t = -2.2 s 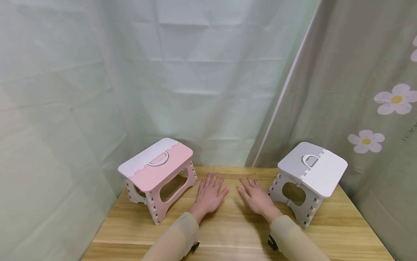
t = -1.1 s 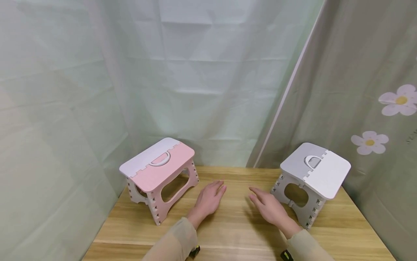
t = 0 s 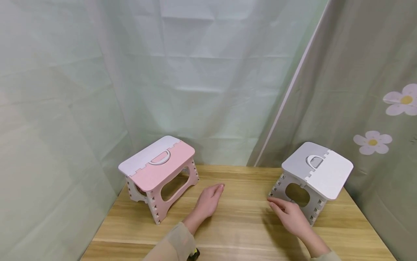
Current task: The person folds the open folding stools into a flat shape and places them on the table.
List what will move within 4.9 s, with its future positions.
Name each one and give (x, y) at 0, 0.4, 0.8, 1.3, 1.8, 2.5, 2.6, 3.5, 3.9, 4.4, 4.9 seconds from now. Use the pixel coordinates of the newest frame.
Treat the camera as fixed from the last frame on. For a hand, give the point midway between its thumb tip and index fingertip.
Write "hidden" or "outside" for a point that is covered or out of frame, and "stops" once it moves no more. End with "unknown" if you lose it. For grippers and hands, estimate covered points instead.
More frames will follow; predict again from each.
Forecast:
gray and white folding stool: (313, 181) (313, 181) (313, 181) (313, 181) (313, 181) (313, 181) (313, 181) (311, 181) (306, 180) (302, 179) (298, 179)
left hand: (215, 185) (215, 187) (214, 191) (212, 191) (211, 193) (211, 194) (211, 194) (216, 194) (219, 193) (223, 196) (229, 199)
right hand: (262, 201) (274, 205) (286, 209) (299, 215) (321, 218) (321, 208) (319, 207) (314, 208) (305, 207) (295, 205) (284, 205)

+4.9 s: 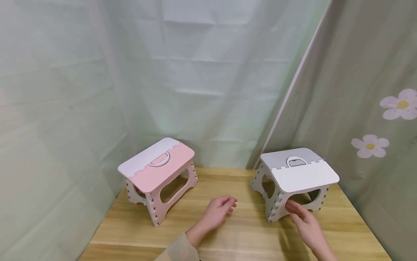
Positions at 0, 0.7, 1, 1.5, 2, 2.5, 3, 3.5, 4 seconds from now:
gray and white folding stool: (296, 182) (293, 183) (291, 182) (291, 183) (291, 183) (291, 182) (288, 183) (281, 185) (266, 186)
left hand: (229, 201) (241, 205) (246, 205) (255, 203) (258, 201) (259, 203) (257, 203) (248, 203) (232, 202)
right hand: (283, 208) (276, 208) (272, 207) (271, 211) (276, 209) (286, 210) (295, 209) (301, 210) (296, 205)

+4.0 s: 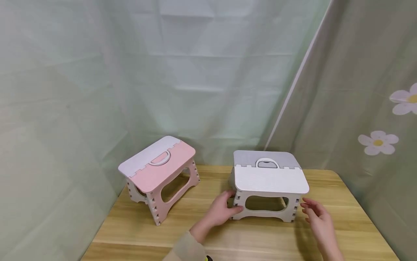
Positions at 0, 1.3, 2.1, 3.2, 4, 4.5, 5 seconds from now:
gray and white folding stool: (268, 184) (251, 186) stops
left hand: (233, 201) (212, 206) (213, 214) stops
right hand: (299, 204) (264, 213) stops

